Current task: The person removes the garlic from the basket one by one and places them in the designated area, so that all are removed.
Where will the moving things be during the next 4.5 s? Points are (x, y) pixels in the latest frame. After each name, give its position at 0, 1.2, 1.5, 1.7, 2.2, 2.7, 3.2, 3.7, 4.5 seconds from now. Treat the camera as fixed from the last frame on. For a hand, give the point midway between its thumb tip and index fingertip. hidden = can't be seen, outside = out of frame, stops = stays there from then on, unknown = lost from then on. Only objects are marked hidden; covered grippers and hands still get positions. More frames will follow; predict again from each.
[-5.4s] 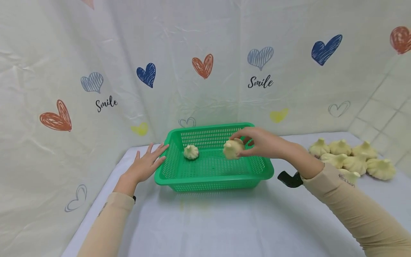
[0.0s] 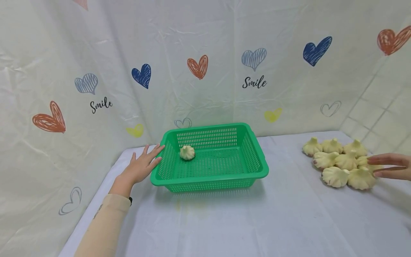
right hand: (376, 166) (290, 125) (262, 124) (245, 127) (222, 130) (199, 142) (191, 150) (190, 153) (194, 152)

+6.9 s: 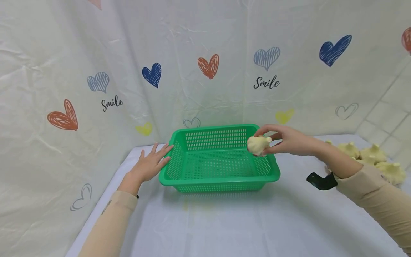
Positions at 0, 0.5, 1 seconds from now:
white garlic bulb: (258, 145) (284, 148) (313, 149)
right hand: (264, 147) (292, 148) (321, 148)

